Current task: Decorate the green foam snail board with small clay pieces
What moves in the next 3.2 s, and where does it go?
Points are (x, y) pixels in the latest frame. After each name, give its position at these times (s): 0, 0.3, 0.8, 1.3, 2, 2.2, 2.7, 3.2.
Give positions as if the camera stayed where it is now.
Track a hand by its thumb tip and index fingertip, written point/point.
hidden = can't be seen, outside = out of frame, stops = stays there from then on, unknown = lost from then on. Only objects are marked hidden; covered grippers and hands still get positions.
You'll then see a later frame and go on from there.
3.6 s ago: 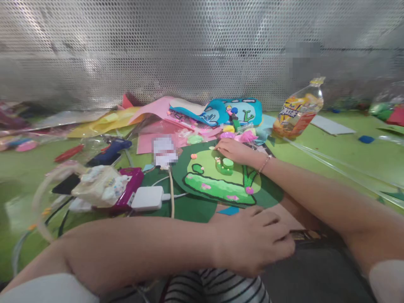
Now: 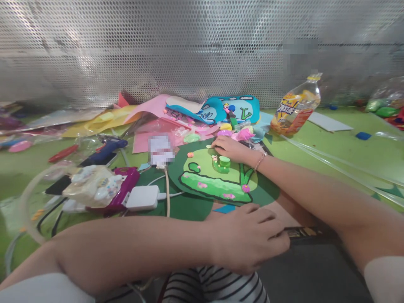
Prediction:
right hand: (215, 149)/(211, 150) (215, 149)/(211, 150) (215, 149)/(211, 150) (216, 149)/(208, 142) (217, 150)/(208, 140) (217, 149)/(208, 139) (216, 150)/(208, 141) (215, 150)/(208, 143)

